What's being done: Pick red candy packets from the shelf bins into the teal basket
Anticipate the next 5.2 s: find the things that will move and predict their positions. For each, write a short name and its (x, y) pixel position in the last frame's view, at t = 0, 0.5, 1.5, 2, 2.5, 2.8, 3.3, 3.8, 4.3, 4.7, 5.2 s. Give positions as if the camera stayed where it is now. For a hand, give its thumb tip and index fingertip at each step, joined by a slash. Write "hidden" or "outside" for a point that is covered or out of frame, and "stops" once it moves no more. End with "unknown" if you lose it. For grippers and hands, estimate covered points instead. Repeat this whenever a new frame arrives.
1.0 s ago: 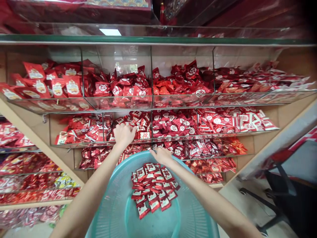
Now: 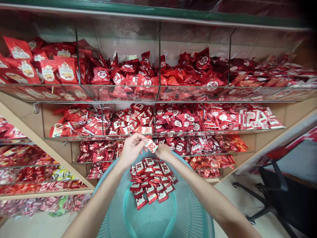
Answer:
teal plastic basket: (153, 202) (152, 203) (150, 204) (149, 205) (149, 200) (148, 198) (151, 195) (149, 199) stops
red and white candy packet: (152, 145) (144, 150) (143, 151) (151, 167) (157, 163) hidden hidden hidden hidden hidden hidden
red and white candy packet: hidden hidden hidden hidden hidden hidden (140, 118) (144, 127) (150, 164) (151, 161) (151, 161)
left hand: (149, 140)/(146, 142) (143, 144)/(141, 145) (142, 142)/(142, 145) (154, 158)/(153, 159) (156, 154)/(157, 154) (144, 124)/(144, 128) (140, 115)/(139, 120) (137, 125)/(135, 127) (152, 158)/(150, 157) (151, 155)/(151, 153) (154, 166)/(153, 157)
right hand: (152, 147)/(153, 147) (152, 155)/(150, 152) (149, 155)/(151, 156) (149, 142)/(147, 148) (150, 138)/(147, 146) (152, 137)/(148, 147) (151, 140)/(150, 147) (150, 141)/(149, 148) (149, 143)/(148, 150) stops

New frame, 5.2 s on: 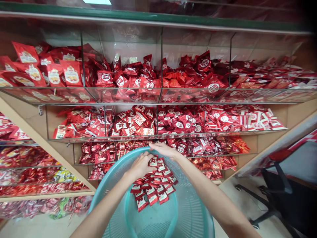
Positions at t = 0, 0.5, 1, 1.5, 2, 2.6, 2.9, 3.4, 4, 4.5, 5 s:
teal plastic basket: (152, 203) (151, 198) (152, 196) (151, 200) (149, 200) (150, 200) (150, 200) (150, 200) (152, 202) stops
red and white candy packet: hidden hidden hidden (137, 115) (136, 158) (142, 159) (143, 161) stops
red and white candy packet: hidden hidden hidden hidden hidden hidden hidden hidden hidden (130, 123) (135, 130)
left hand: (156, 167)/(155, 158) (151, 146)/(152, 149) (142, 120)/(137, 117) (141, 117)/(138, 115) (140, 155)/(141, 153) (146, 165)/(145, 155) (146, 167)/(145, 155) (141, 151)/(143, 150) (133, 130)/(129, 128) (132, 131)/(129, 128) (136, 132)/(135, 128)
right hand: (150, 144)/(148, 151) (150, 143)/(149, 149) (152, 143)/(151, 150) (152, 144)/(151, 150) (150, 148)/(151, 151) (151, 149)/(152, 151) (152, 150)/(152, 151) (152, 150)/(153, 151) (155, 150)/(156, 152) stops

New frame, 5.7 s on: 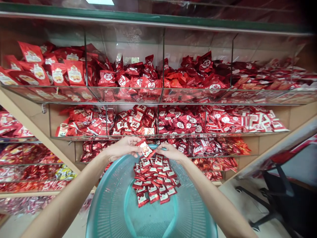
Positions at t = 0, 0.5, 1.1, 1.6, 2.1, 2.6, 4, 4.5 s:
teal plastic basket: (152, 202) (152, 201) (151, 200) (152, 202) (153, 206) (152, 208) (151, 209) (153, 205)
red and white candy packet: (146, 149) (148, 158) (149, 158) (151, 160) (151, 160) (151, 160) hidden hidden
red and white candy packet: hidden hidden hidden hidden (143, 128) (142, 123) (156, 162) (158, 162)
left hand: (144, 151)/(145, 148) (151, 157)/(150, 154) (151, 165)/(151, 160) (143, 128)/(139, 133) (145, 130)/(142, 133) (141, 120)/(137, 123) (157, 163)/(157, 157) (150, 113)/(147, 118)
right hand: (155, 150)/(156, 152) (155, 150)/(156, 152) (155, 151)/(156, 152) (156, 151)/(157, 153) (158, 152)/(159, 153) (157, 152)/(158, 154) (158, 146)/(157, 152) (162, 146)/(161, 152)

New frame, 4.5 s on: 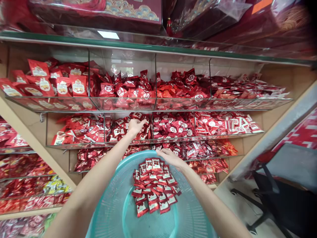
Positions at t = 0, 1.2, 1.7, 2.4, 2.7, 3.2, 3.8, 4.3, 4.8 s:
teal plastic basket: (151, 208) (151, 214) stops
red and white candy packet: hidden (134, 149) (133, 173) (136, 172) stops
left hand: (146, 120)/(144, 125) (131, 143)/(129, 145) (135, 165)/(135, 166) (138, 171)/(136, 169) (136, 183)/(137, 171) (139, 185)/(139, 172) (141, 187)/(138, 174) (139, 187)/(134, 175) (141, 187)/(139, 172)
right hand: (157, 150)/(157, 156) (155, 155)/(157, 160) (154, 158)/(156, 161) stops

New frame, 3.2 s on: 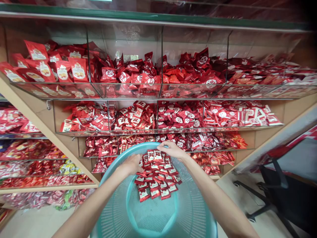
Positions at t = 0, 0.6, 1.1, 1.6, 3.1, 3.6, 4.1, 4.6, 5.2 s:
red and white candy packet: hidden hidden hidden hidden (131, 119) (142, 147) (143, 155) stops
left hand: (143, 172)/(143, 160) (144, 174)/(142, 162) (142, 174)/(138, 163) (144, 174)/(142, 160) (136, 124)/(130, 112) (145, 153)/(144, 146) (146, 161)/(146, 153) (146, 161)/(143, 154) (146, 160)/(142, 159)

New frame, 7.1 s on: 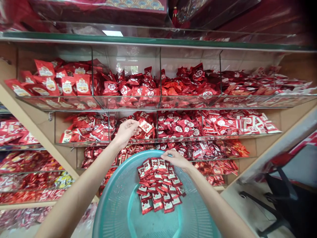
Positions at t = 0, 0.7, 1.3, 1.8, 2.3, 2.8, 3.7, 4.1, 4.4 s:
red and white candy packet: (145, 126) (144, 161) (151, 162) (151, 163) (154, 162) (154, 162) hidden hidden hidden
red and white candy packet: hidden hidden hidden hidden hidden (139, 120) (148, 151) (147, 156) (141, 159)
left hand: (141, 122)/(139, 124) (143, 155)/(141, 154) (150, 158)/(150, 159) (152, 170)/(153, 163) (139, 123)/(139, 120) (142, 119)/(139, 120) (148, 154)/(147, 149) (146, 161)/(147, 152) (142, 162)/(141, 154)

